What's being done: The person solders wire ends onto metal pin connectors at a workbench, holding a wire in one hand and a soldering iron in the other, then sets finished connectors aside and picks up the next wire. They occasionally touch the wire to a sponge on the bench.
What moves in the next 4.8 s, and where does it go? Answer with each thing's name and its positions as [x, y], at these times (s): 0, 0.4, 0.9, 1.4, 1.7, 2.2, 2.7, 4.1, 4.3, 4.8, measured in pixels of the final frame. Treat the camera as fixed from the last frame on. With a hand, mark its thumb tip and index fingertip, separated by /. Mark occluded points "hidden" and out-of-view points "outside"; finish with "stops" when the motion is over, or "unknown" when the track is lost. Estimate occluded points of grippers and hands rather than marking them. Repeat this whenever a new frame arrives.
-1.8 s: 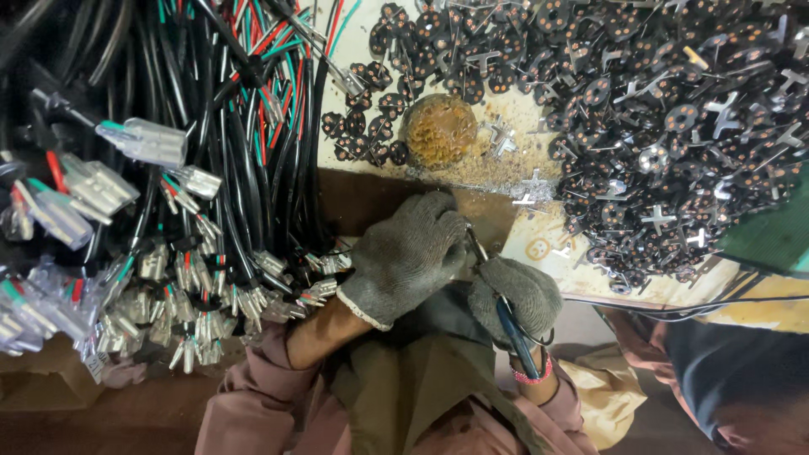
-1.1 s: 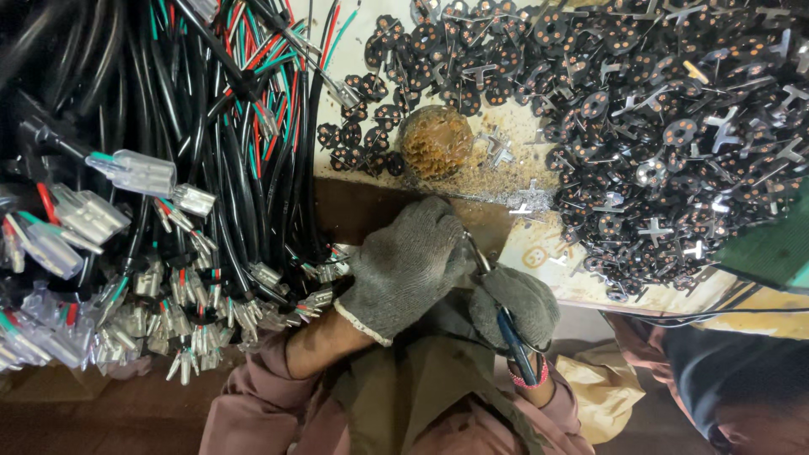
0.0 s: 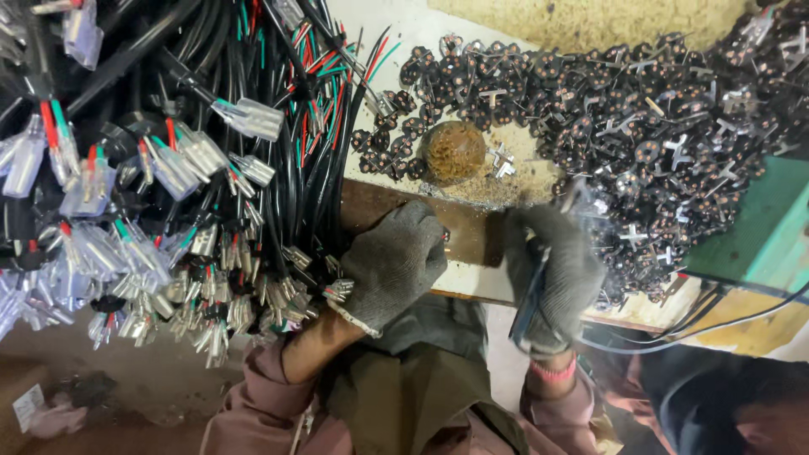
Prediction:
blue-handled soldering iron: [537, 284] [531, 311] [526, 337] [496, 309] [539, 310] [555, 278] [545, 296] [515, 323] [563, 358] [527, 303]
round black pin connector: [446, 235] [444, 241] [453, 244] [457, 251] [459, 255] hidden hidden hidden hidden hidden
black cable with red and green wires: hidden hidden hidden hidden hidden hidden [322, 157] [448, 288] [445, 261] [453, 277]
left hand: [440, 248]/[434, 238] [438, 249]/[432, 240] [447, 254]/[441, 249] [457, 279]/[462, 256] [409, 290]/[416, 261] [570, 341]/[588, 305] [328, 199]/[326, 200] [457, 303]/[451, 286] [440, 271]/[434, 266] [442, 290]/[442, 275]
right hand: [513, 216]/[530, 204] [480, 274]/[473, 252] [505, 282]/[509, 266] [483, 273]/[504, 257] [514, 264]/[545, 264] [521, 271]/[535, 254] [528, 256]/[527, 232] [495, 282]/[503, 266] [533, 288]/[544, 275] [470, 287]/[519, 260]

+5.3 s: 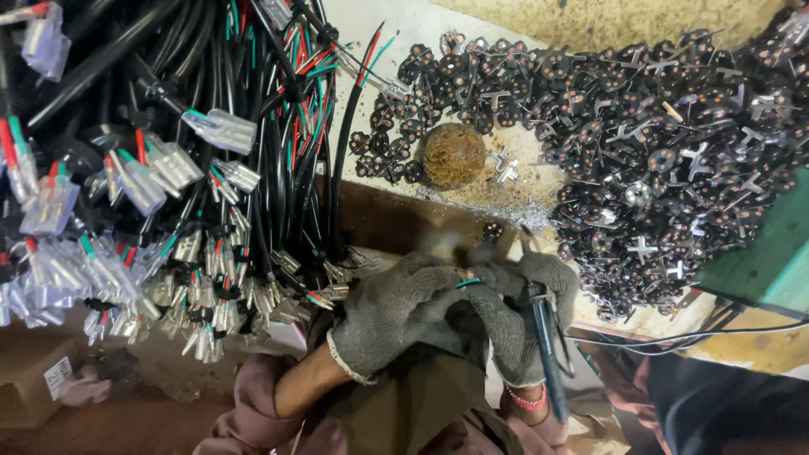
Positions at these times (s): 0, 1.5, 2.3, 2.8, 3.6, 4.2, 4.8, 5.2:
blue-handled soldering iron: [541, 318] [528, 306] [521, 310] [504, 328] [503, 324] [503, 332] stops
black cable with red and green wires: [458, 286] [439, 208] [449, 248] stops
round black pin connector: [493, 231] [493, 231] [457, 243] [460, 245] [461, 242] [461, 247] stops
left hand: [451, 312]/[451, 276] [440, 218]/[432, 213] [448, 268]/[433, 259] [448, 264]/[436, 262] [455, 261]/[449, 253] [454, 270]/[448, 261] [454, 268]/[446, 261] [448, 273]/[440, 264]
right hand: [472, 292]/[500, 270] [483, 260]/[522, 264] [479, 297]/[526, 267] [485, 304]/[501, 287] [480, 299]/[489, 285] [471, 313]/[484, 298] [474, 305]/[485, 293] [480, 311]/[487, 303]

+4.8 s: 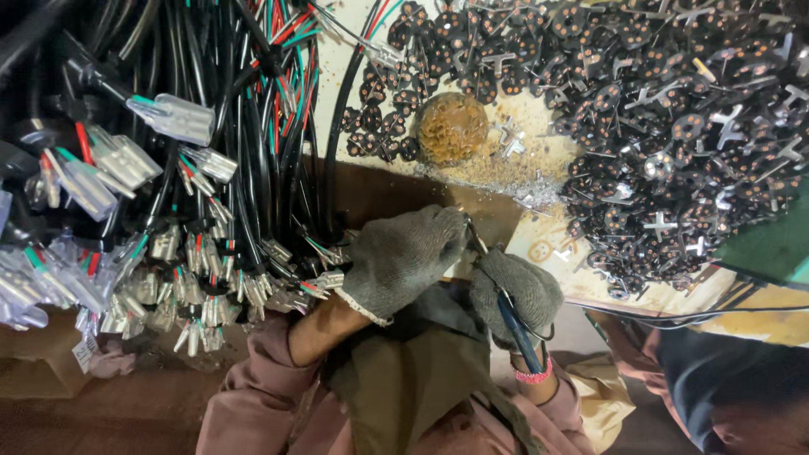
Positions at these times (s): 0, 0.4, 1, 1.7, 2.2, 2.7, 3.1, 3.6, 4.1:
blue-handled soldering iron: [504, 305] [504, 311] [597, 338] [540, 303] [502, 304] [539, 292] [544, 289] [553, 295] [506, 293]
black cable with red and green wires: [458, 221] [458, 223] [443, 229] [466, 236] [454, 234] [460, 257] [467, 254] [419, 180] [452, 250]
round black pin connector: [464, 220] [462, 225] [447, 229] [470, 235] [461, 228] [445, 221] [451, 225] [382, 146] [437, 216]
left hand: [457, 245]/[449, 238] [451, 250]/[443, 242] [442, 244]/[444, 234] [461, 246]/[454, 244] [444, 243]/[442, 228] [453, 265]/[454, 263] [455, 264]/[457, 258] [422, 198]/[415, 192] [449, 256]/[446, 246]
right hand: [479, 282]/[491, 269] [485, 288]/[493, 279] [574, 288]/[564, 289] [508, 253]/[537, 235] [465, 269]/[486, 252] [471, 261]/[514, 247] [480, 259]/[533, 241] [506, 248]/[562, 244] [467, 257]/[495, 245]

